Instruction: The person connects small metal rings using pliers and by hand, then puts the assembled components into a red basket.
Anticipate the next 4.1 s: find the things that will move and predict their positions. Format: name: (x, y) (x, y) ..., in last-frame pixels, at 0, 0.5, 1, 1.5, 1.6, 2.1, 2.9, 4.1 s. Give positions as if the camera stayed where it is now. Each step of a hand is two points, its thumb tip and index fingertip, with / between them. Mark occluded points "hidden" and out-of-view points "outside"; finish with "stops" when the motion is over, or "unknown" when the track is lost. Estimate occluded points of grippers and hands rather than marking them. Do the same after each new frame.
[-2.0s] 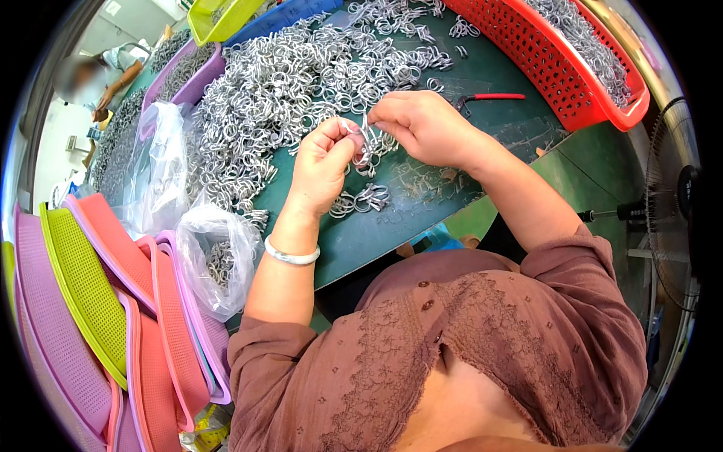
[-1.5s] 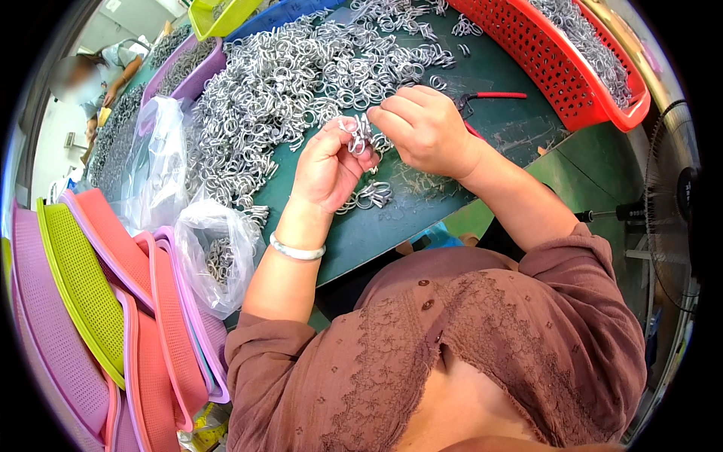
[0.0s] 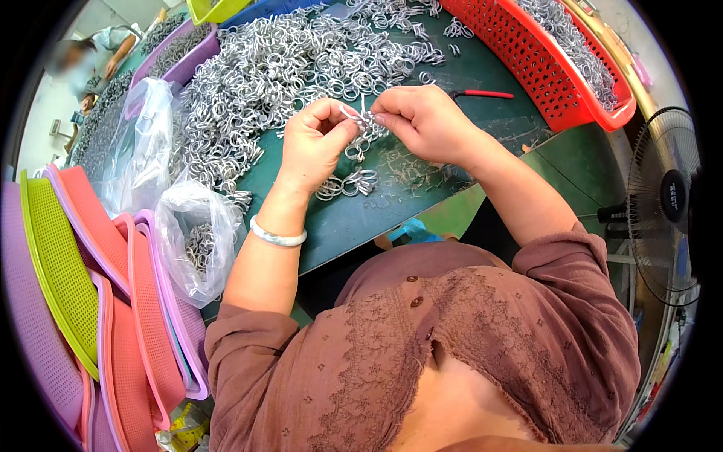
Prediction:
left hand: (355, 123)/(355, 117) (356, 116)/(356, 117) (349, 115)/(348, 109) (360, 119)/(360, 118) (362, 122)/(360, 121) (374, 122)/(365, 93) (367, 130)/(365, 105) (373, 129)/(366, 107)
right hand: (381, 118)/(384, 118) (377, 120)/(382, 121) (373, 126)/(378, 136) (384, 124)/(389, 123) (387, 125)/(391, 122) (381, 115)/(387, 124) (389, 120)/(392, 116) (390, 120)/(392, 117)

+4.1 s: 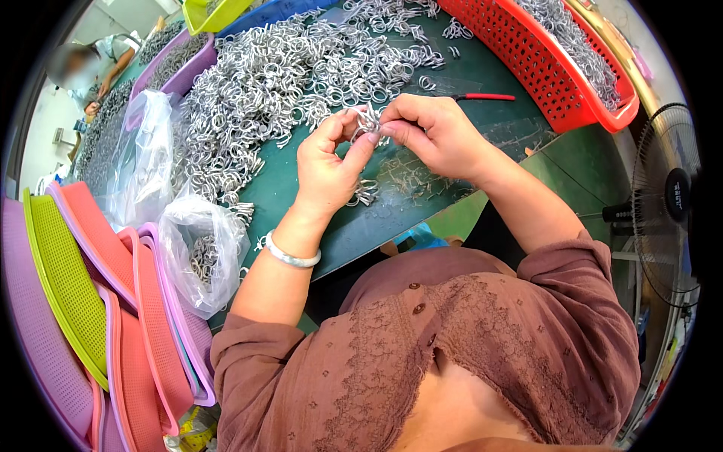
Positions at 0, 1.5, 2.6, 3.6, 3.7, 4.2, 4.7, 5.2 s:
bunch of linked silver metal rings: (367, 123) (368, 148) (355, 146) (344, 169) (344, 169) (325, 156) stops
left hand: (372, 138)/(365, 116) (361, 152)/(384, 141) (337, 146)/(371, 143) (351, 120)/(371, 134) (350, 119)/(368, 132) (316, 106)/(331, 118) (304, 109)/(321, 115) (304, 113)/(332, 116)
right hand: (388, 130)/(391, 126) (429, 135)/(415, 115) (400, 146)/(395, 146) (383, 132)/(379, 126) (380, 133)/(374, 125) (340, 120)/(338, 112) (317, 118)/(320, 111) (251, 63)/(260, 63)

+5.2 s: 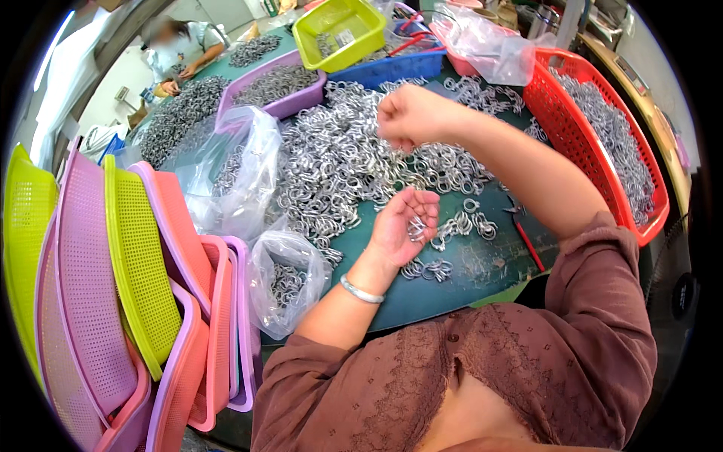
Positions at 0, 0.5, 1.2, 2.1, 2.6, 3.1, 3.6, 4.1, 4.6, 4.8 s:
bunch of linked silver metal rings: (416, 228) (418, 226) (445, 215) (486, 220) (481, 226) (478, 226) (476, 224) (478, 225) stops
left hand: (408, 187)/(432, 198) (404, 185)/(429, 190) (420, 185)/(448, 187) (478, 222)/(482, 215) (475, 224)/(475, 205) (476, 223)/(473, 195) (466, 229)/(466, 217) (474, 234)/(476, 221) (474, 239)/(473, 220) (474, 240)/(471, 222)
right hand: (378, 130)/(384, 133) (340, 106)/(334, 91) (458, 230)/(456, 210) (499, 221)/(490, 209) (499, 232)/(497, 223) (493, 239)/(486, 226) (493, 231)/(489, 220) (492, 228)/(496, 220) stops

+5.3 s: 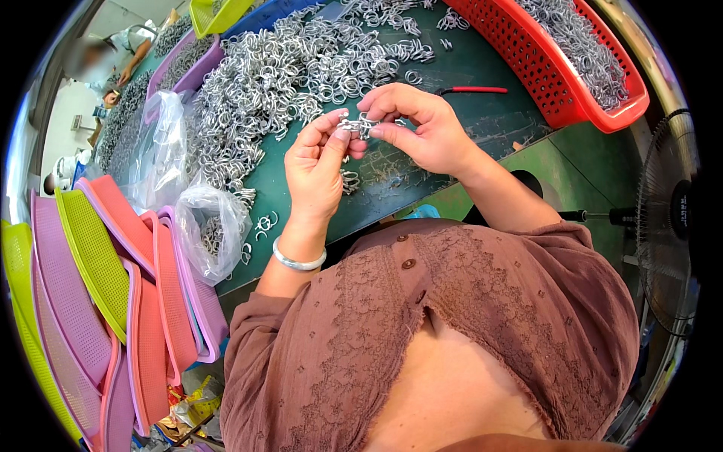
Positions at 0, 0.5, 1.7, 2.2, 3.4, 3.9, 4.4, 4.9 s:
bunch of linked silver metal rings: (357, 125) (350, 126) (356, 130) (357, 131) (362, 129) (355, 137) (345, 145) (349, 132)
small silver ring clasp: hidden hidden hidden hidden hidden (374, 122) (394, 110) hidden
left hand: (342, 131)/(343, 112) (338, 129)/(331, 120) (342, 138)/(352, 135) (348, 142)/(355, 131) (353, 145)/(365, 135) (349, 148)/(360, 130) (347, 149)/(355, 129) (354, 132)/(353, 122)
right hand: (377, 130)/(377, 117) (372, 134)/(373, 124) (371, 138)/(366, 114) (376, 130)/(365, 120) (382, 118)/(376, 109) (383, 119)/(378, 113) (415, 103)/(407, 95) outside

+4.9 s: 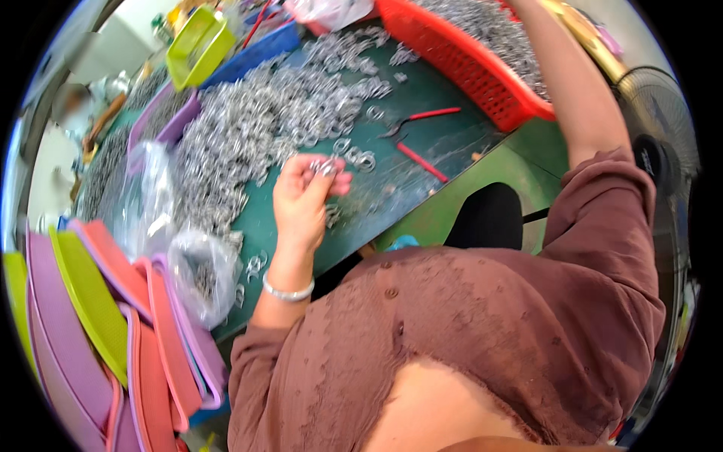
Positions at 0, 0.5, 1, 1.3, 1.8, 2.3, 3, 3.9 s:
left hand: (327, 168)/(325, 159) (320, 166)/(315, 152) (324, 167)/(312, 150) (324, 162)/(312, 147) (320, 162)/(310, 152) (321, 163)/(311, 152) (287, 163)/(288, 159) (292, 167)/(293, 164)
right hand: outside (350, 156)/(334, 136) (337, 169)/(324, 161) (337, 166)/(326, 158) (332, 163)/(320, 157) (331, 161)/(320, 159) outside outside

